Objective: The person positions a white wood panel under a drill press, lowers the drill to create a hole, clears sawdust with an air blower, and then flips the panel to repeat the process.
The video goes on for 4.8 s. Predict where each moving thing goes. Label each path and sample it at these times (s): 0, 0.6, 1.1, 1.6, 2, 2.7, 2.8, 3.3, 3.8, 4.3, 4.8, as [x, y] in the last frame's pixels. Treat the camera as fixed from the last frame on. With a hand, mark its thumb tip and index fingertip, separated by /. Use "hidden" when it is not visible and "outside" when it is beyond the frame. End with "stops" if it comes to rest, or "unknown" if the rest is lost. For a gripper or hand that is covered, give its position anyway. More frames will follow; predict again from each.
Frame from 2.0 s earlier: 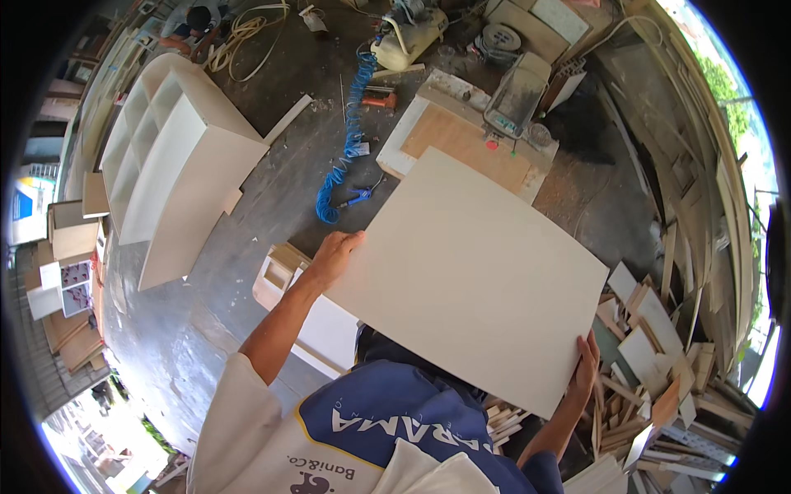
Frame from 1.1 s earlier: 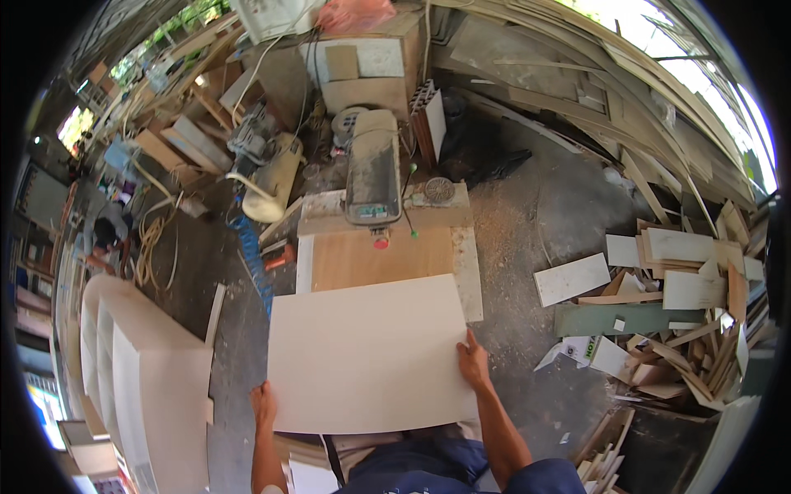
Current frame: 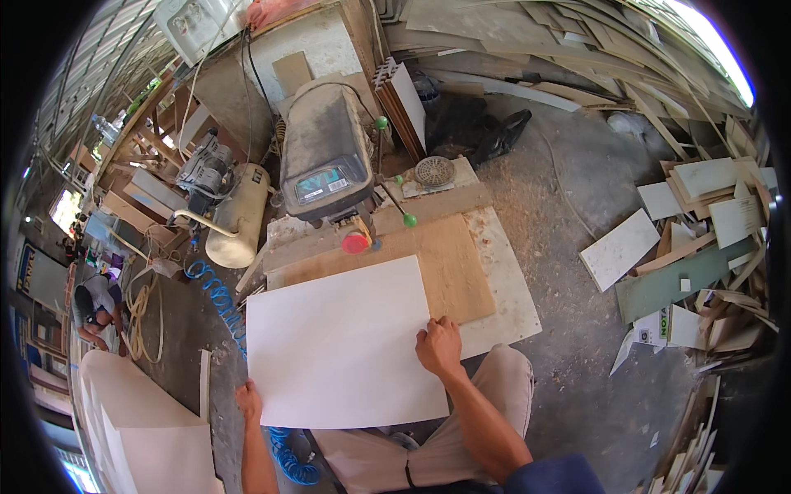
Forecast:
white wood panel: [341, 347] [341, 347] [340, 346] [341, 333] [341, 322] [345, 323] [346, 323] [347, 323] [348, 321] [346, 320] [343, 326]
left hand: [250, 380]/[251, 386] [369, 437]/[356, 393] [371, 427]/[371, 385] unknown
right hand: [422, 332]/[429, 329] [430, 188]/[414, 161] [400, 178]/[387, 164] [412, 218]/[405, 218] [411, 222]/[405, 220] [407, 220]/[401, 220] [409, 219]/[403, 219] [406, 220]/[399, 219] [403, 220]/[395, 217] [406, 221]/[401, 218] [396, 192]/[391, 206]

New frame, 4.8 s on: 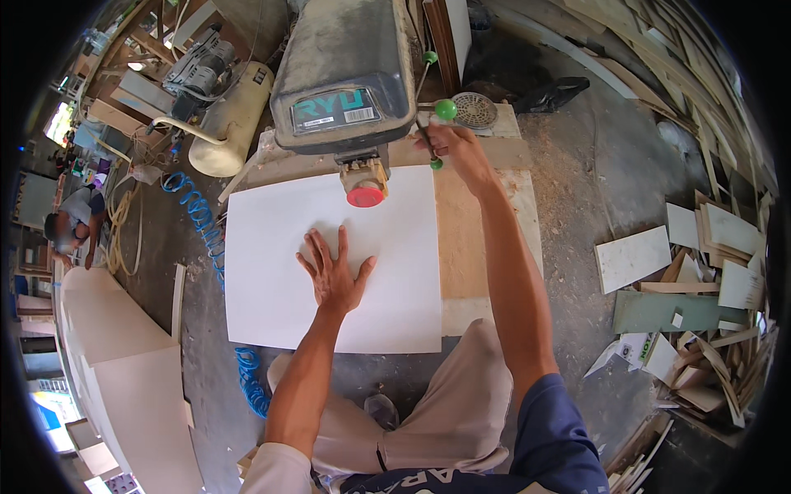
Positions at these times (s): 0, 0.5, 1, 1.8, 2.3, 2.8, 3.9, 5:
left hand: [374, 261]/[344, 229] [387, 253]/[357, 223] [389, 255]/[355, 224] unknown
right hand: [430, 124]/[418, 137] [421, 55]/[405, 67] [429, 39]/[407, 46] [430, 57]/[411, 54] [431, 58]/[412, 54] [432, 59]/[413, 55] [432, 64]/[415, 59] [434, 67]/[415, 63]

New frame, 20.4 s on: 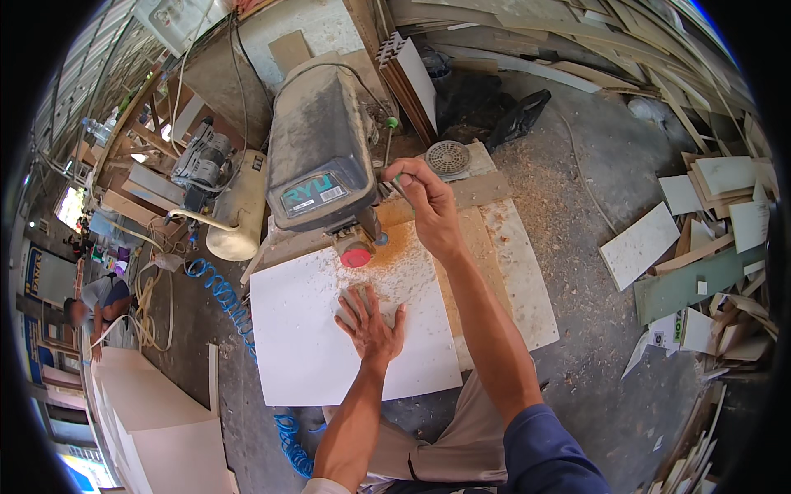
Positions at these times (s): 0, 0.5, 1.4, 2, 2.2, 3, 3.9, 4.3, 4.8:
right hand: [403, 177]/[389, 177] [403, 178]/[390, 180] [403, 180]/[391, 182] [405, 184]/[390, 184] [405, 185]/[390, 184] [405, 188]/[391, 186] [406, 191]/[391, 189] stops

